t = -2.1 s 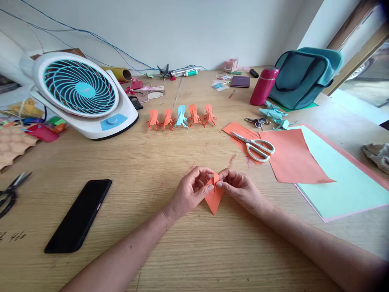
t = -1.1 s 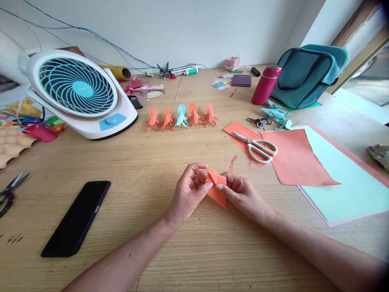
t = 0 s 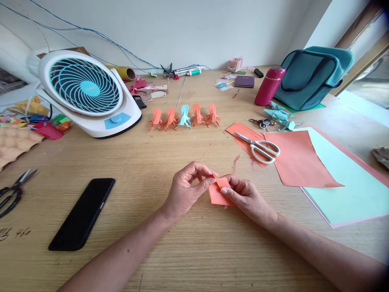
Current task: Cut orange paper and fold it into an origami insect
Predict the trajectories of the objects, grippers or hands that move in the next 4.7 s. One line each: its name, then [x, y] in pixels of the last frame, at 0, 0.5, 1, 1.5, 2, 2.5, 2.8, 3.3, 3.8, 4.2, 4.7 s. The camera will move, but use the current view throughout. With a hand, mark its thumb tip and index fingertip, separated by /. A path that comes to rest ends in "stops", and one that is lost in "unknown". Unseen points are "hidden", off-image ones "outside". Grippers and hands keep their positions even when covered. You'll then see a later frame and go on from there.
left hand: [215, 178]/[211, 178] [216, 183]/[216, 184] [218, 183]/[216, 185] [222, 189]/[215, 192] [212, 180]/[213, 183] [212, 179]/[213, 183] [213, 182]/[217, 184] [219, 186]/[218, 185] [218, 184]/[219, 191] [218, 184]/[216, 190] [217, 185]/[216, 192]
right hand: [221, 188]/[219, 193] [220, 188]/[218, 193] [220, 188]/[218, 192] [221, 190]/[218, 193] [223, 183]/[219, 192] [223, 181]/[221, 189] [225, 179]/[223, 187] [225, 180]/[222, 187] [224, 182]/[224, 189] [223, 183]/[222, 191] [222, 185]/[222, 190]

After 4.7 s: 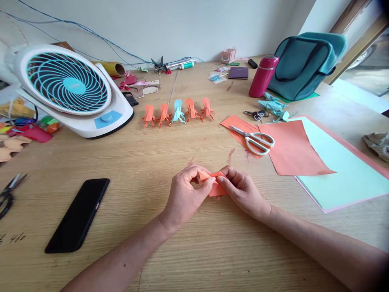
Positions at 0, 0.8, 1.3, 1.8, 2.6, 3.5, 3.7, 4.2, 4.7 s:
left hand: [212, 178]/[210, 186] [210, 179]/[207, 184] [210, 181]/[204, 186] [210, 182]/[204, 186] [213, 189]/[211, 188] [218, 184]/[214, 187] stops
right hand: [217, 179]/[216, 184] [213, 188]/[217, 190] [209, 193]/[215, 196] [209, 193]/[216, 197] [210, 196]/[218, 201] [213, 191]/[219, 196] [213, 190]/[219, 197] [211, 194]/[219, 198] [210, 196]/[220, 200]

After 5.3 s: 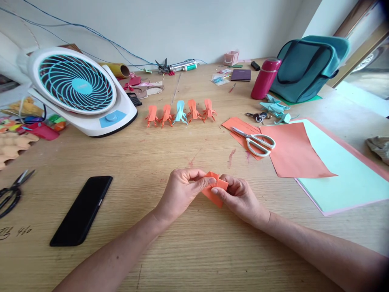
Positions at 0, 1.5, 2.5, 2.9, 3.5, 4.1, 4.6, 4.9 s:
folded orange paper: [215, 187] [214, 189] [216, 185] [216, 185] [218, 184] [220, 181] [217, 181] [216, 182]
left hand: [218, 179]/[214, 186] [221, 181]/[217, 186] [213, 170]/[216, 178] [213, 176]/[208, 187] [216, 174]/[213, 177] [224, 185]/[217, 188] [224, 186]/[215, 190] [222, 185]/[213, 193]
right hand: [210, 192]/[224, 197] [210, 193]/[221, 199] [212, 187]/[223, 194] [211, 189]/[221, 194] [214, 187]/[222, 193] [219, 179]/[222, 187] [217, 181]/[219, 190] [218, 180]/[215, 187]

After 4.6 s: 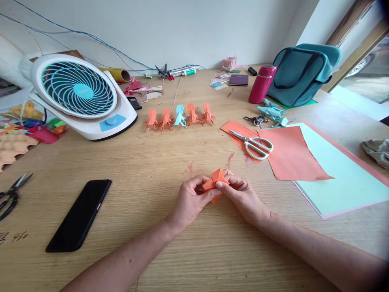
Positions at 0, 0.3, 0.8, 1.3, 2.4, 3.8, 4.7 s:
folded orange paper: [216, 184] [215, 185] [218, 190] [214, 184] [197, 168] [213, 181] [211, 178]
left hand: [222, 189]/[214, 194] [221, 188]/[212, 196] [222, 194]/[215, 199] [220, 187]/[217, 191] [202, 169]/[198, 175] [210, 177]/[207, 172] [204, 177]/[202, 174]
right hand: [216, 184]/[218, 193] [216, 184]/[214, 190] [232, 165]/[218, 166] [232, 162]/[223, 164] [207, 195]/[211, 210] [220, 175]/[221, 171] [220, 177]/[219, 171]

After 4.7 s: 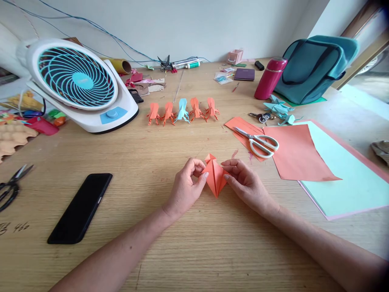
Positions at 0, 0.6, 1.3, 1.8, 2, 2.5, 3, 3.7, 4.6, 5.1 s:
folded orange paper: [214, 175] [218, 183] [216, 184] [213, 182] [211, 180] [208, 177] [214, 192] [212, 197] [217, 197] [217, 200]
left hand: [207, 174]/[205, 171] [207, 178]/[221, 170] [204, 172]/[213, 174] [209, 174]/[213, 174] [210, 173]/[211, 179] [209, 171]/[212, 175] [205, 188]/[222, 175] [212, 194]/[222, 183] [216, 203]/[217, 198] [220, 201]/[222, 188]
right hand: [224, 174]/[223, 168] [224, 173]/[218, 173] [225, 185]/[216, 169] [215, 190]/[210, 171] [214, 192]/[208, 176] [216, 192]/[212, 176] [220, 188]/[213, 172] [215, 197]/[213, 187] [223, 194]/[219, 185] [229, 190]/[226, 193]

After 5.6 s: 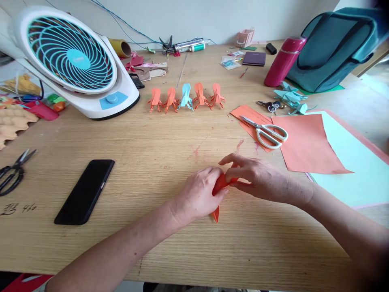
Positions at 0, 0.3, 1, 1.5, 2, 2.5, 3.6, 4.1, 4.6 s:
folded orange paper: [219, 189] [220, 188] [217, 194] [217, 195] [217, 192] [197, 194] [210, 196] stops
left hand: [225, 188]/[224, 182] [225, 189]/[222, 185] [219, 185]/[219, 184] [214, 185]/[216, 181] [220, 184]/[223, 185] [207, 183]/[201, 186] [222, 188]/[222, 181] [211, 179]/[213, 184] [212, 179]/[216, 183]
right hand: [232, 182]/[224, 186] [240, 174]/[238, 180] [231, 189]/[228, 184] [227, 204]/[215, 193] [228, 202]/[219, 198] [232, 199]/[222, 193] [211, 220]/[215, 197] [229, 199]/[220, 193] [225, 206]/[213, 186]

